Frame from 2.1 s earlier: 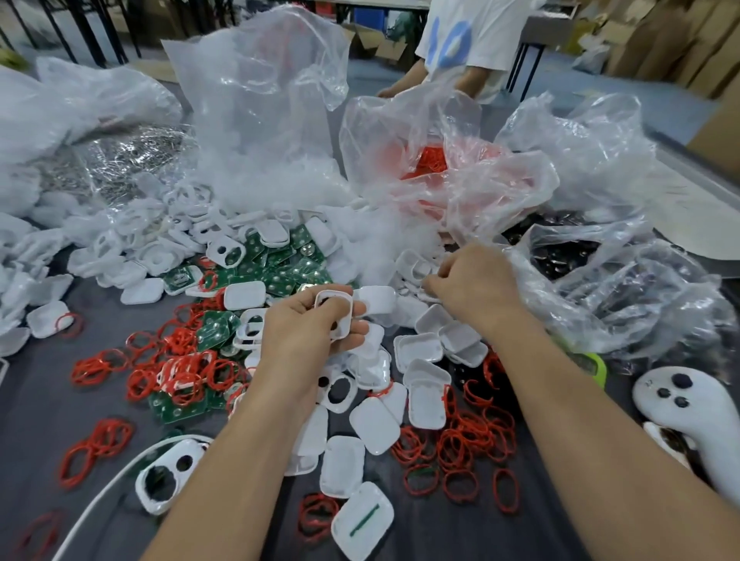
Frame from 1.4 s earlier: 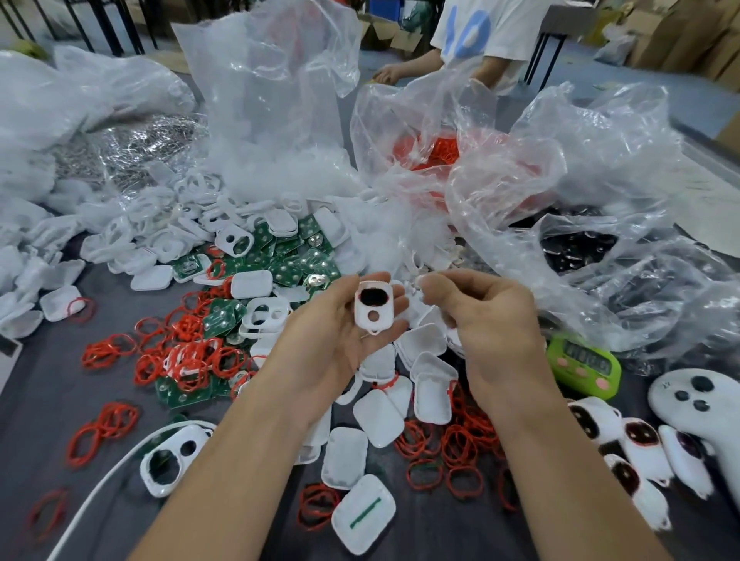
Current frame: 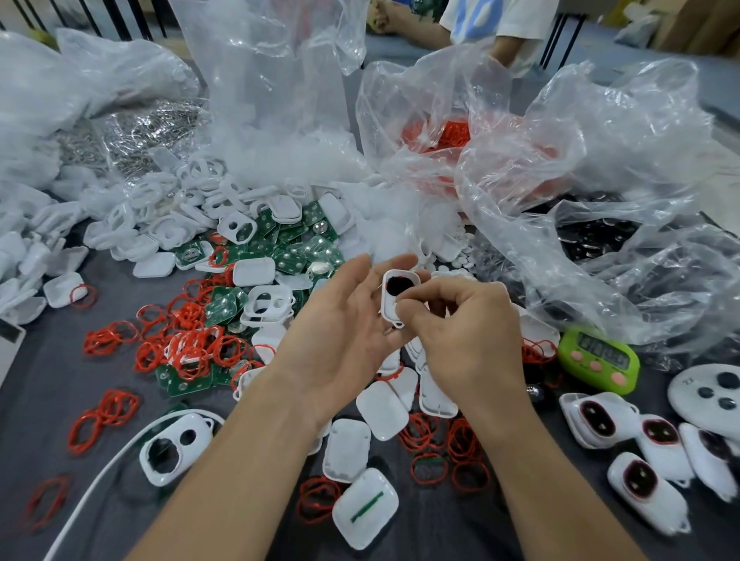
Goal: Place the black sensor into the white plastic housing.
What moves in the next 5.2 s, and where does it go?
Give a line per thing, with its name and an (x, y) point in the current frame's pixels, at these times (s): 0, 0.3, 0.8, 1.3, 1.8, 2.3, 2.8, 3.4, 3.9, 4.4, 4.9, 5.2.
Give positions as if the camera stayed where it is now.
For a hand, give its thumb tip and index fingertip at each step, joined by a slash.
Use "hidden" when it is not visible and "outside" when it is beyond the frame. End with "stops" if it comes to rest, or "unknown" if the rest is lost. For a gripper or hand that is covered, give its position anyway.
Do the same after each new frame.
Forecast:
white plastic housing with black window: (399, 297) (400, 297) (403, 283) (399, 285) (395, 284) (391, 284) (388, 287) (346, 277) (330, 270) (341, 276) (373, 292) (396, 309)
translucent white film: hidden hidden hidden hidden hidden hidden hidden hidden hidden hidden (415, 274) (404, 305)
left hand: (370, 257)/(416, 264) (376, 259)/(417, 263) (396, 270)/(409, 253) (405, 317)/(411, 257) (398, 290)/(404, 263) (398, 283)/(406, 264) (393, 288)/(400, 267) (351, 279)/(358, 268) (333, 276)/(340, 258) (345, 283)/(353, 266) (366, 284)/(385, 281) (380, 293)/(411, 289)
right hand: (398, 302)/(396, 301) (397, 297)/(405, 307) (406, 272)/(421, 289) (412, 277)/(420, 298) (407, 277)/(412, 301) (405, 287)/(407, 303) (401, 291)/(402, 309) (426, 282)/(421, 284) (409, 248)/(411, 235) (410, 233)/(405, 236) (427, 267)/(437, 264) (419, 290)/(417, 283)

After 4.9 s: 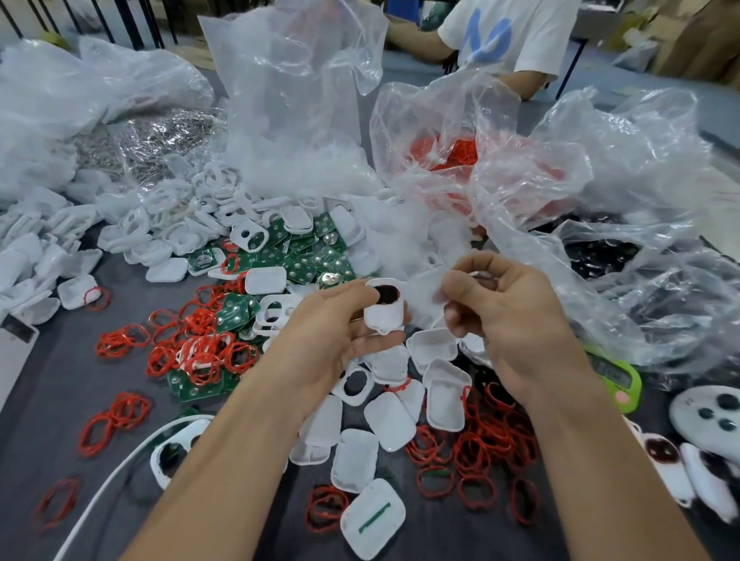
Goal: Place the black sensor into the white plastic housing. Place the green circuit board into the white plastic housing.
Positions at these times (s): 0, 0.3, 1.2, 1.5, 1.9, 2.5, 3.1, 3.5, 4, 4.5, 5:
white plastic housing with black window: (384, 305) (406, 322) (419, 329) (412, 329) (398, 321) (388, 320) (359, 300) (318, 284) (324, 288) (384, 311) (369, 305)
translucent white film: (427, 289) (415, 319) (419, 326) (411, 323) (398, 316) (389, 314) (359, 295) (318, 280) (324, 284) (384, 305) (369, 299)
green circuit board: hidden hidden hidden hidden hidden hidden hidden hidden (396, 258) (421, 299) (441, 311)
left hand: (377, 297)/(396, 295) (391, 306)/(421, 304) (409, 333)/(436, 315) (415, 334)/(429, 311) (404, 326)/(413, 298) (395, 317)/(405, 298) (365, 297)/(370, 280) (312, 265)/(329, 263) (321, 271)/(334, 268) (390, 305)/(401, 288) (385, 305)/(387, 284)
right hand: (438, 283)/(448, 280) (429, 305)/(429, 298) (418, 293)/(429, 298) (413, 299)/(418, 301) (442, 295)/(439, 289) (500, 280)/(494, 276) (428, 295)/(409, 285) (354, 278)/(360, 276) (411, 255)/(399, 227) (432, 310)/(432, 303) (431, 317)/(435, 298)

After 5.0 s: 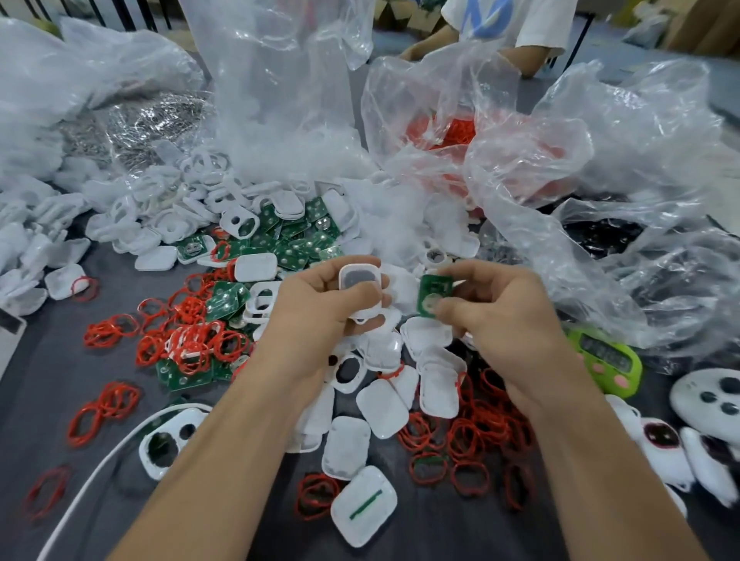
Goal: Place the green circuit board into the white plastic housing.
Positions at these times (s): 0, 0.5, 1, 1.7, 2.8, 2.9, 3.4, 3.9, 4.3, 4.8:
white plastic housing with black window: (361, 290) (344, 286) (348, 288) (351, 291) (396, 329) stops
translucent white film: (361, 285) (344, 280) (348, 282) (351, 285) (396, 326) (398, 326) hidden hidden hidden hidden
green circuit board: (435, 295) (430, 344) (429, 346) (431, 341) (421, 302) (414, 304) (397, 329) stops
left hand: (377, 290)/(379, 268) (361, 283)/(362, 262) (365, 283)/(365, 264) (369, 288)/(370, 270) (380, 279)/(420, 305) (379, 277)/(421, 306) (385, 278)/(424, 309) (393, 294)/(424, 315) (364, 363)/(423, 323) (392, 356)/(425, 315)
right hand: (425, 302)/(429, 282) (434, 345)/(450, 365) (431, 333)/(449, 347) (429, 339)/(454, 365) (430, 291)/(430, 280) (426, 296)/(425, 285) (401, 310)/(403, 303) (400, 313)/(401, 311) (396, 311)/(401, 307) (393, 309)/(405, 290)

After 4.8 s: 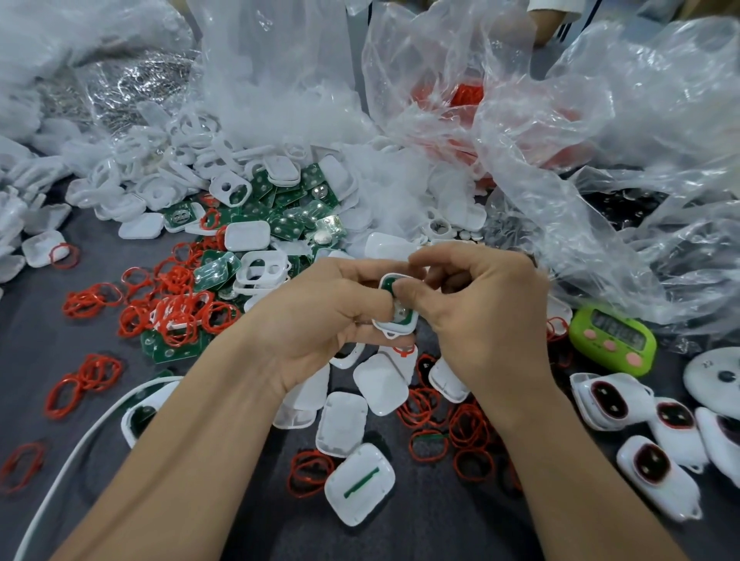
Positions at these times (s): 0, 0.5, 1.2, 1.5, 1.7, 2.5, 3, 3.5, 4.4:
white plastic housing with black window: (397, 305) (399, 305) (396, 302) (390, 296) (387, 292) (389, 293) (389, 291) (387, 282) (386, 289)
green circuit board: (398, 302) (401, 300) (398, 297) (390, 292) (388, 287) (389, 288) (389, 286) (387, 279) (386, 285)
white plastic back cover: hidden hidden hidden hidden hidden (448, 245) (455, 264) (448, 266) (442, 258)
left hand: (391, 328)/(427, 286) (409, 316)/(432, 285) (404, 296)/(425, 277) (395, 292)/(422, 276) (388, 268)/(415, 268) (386, 259)/(414, 268) (381, 254)/(410, 265) (385, 264)/(404, 255) (391, 276)/(414, 262)
right hand: (393, 279)/(406, 258) (467, 236)/(450, 252) (455, 251)/(445, 251) (492, 257)/(475, 242) (442, 297)/(431, 262) (470, 236)/(454, 216) (460, 272)/(460, 262) (457, 264)/(442, 237) (446, 244)/(456, 232)

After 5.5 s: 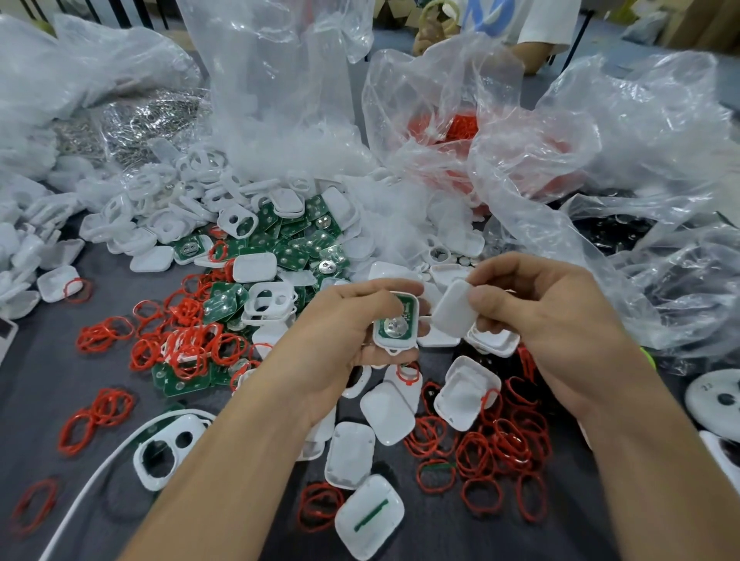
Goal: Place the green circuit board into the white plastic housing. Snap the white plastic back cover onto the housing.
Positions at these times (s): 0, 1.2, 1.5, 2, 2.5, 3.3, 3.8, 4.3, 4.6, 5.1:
white plastic housing with black window: (395, 323) (396, 322) (399, 321) (400, 321) (401, 323) (386, 323) (393, 323) (408, 330) stops
white plastic back cover: (456, 309) (453, 302) (455, 301) (456, 300) (455, 300) (455, 299) (452, 296) (412, 325) (410, 329) (406, 329)
left hand: (396, 313)/(424, 299) (407, 300)/(425, 296) (395, 326)/(425, 297) (399, 331)/(423, 297) (397, 333)/(426, 299) (398, 320)/(415, 299) (391, 291)/(419, 297) (386, 273)/(430, 305) (396, 287)/(427, 309) (395, 336)/(435, 307)
right hand: (460, 296)/(464, 284) (460, 289)/(465, 281) (464, 290)/(470, 281) (466, 289)/(472, 280) (463, 289)/(468, 280) (466, 291)/(472, 279) (463, 286)/(469, 277) (417, 299)/(414, 296) (416, 305)/(407, 303) (409, 306)/(401, 294)

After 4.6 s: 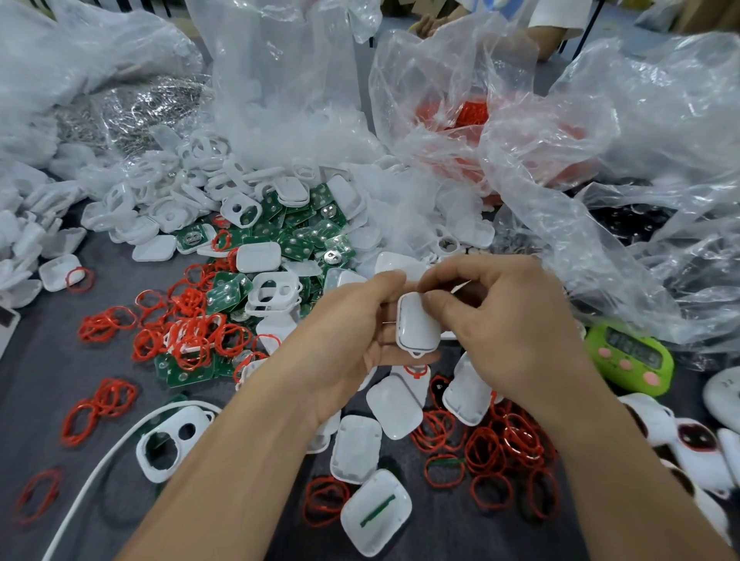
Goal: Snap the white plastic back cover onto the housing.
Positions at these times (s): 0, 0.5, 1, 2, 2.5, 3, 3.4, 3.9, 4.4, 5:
white plastic housing with black window: (415, 325) (413, 323) (414, 309) (404, 281) (417, 292) (420, 284) (417, 279) (443, 298) (436, 304) (423, 297)
white plastic back cover: (419, 322) (414, 321) (414, 306) (402, 279) (417, 290) (419, 282) (417, 276) hidden hidden hidden
left hand: (404, 278)/(436, 300) (403, 328)/(445, 298) (407, 307)/(438, 279) (420, 281)/(436, 251) (427, 293)/(431, 269) (419, 298)/(430, 251) (418, 295)/(427, 246) (430, 280)/(442, 266) (417, 283)/(446, 275) (425, 296)/(440, 279)
right hand: (425, 296)/(416, 294) (418, 297)/(409, 285) (419, 275)/(442, 279) (431, 288)/(422, 302) (430, 294)/(422, 273) (432, 293)/(427, 284) (428, 305)/(421, 283) (424, 295)/(406, 301) (438, 287)/(403, 305) (414, 323)/(390, 294)

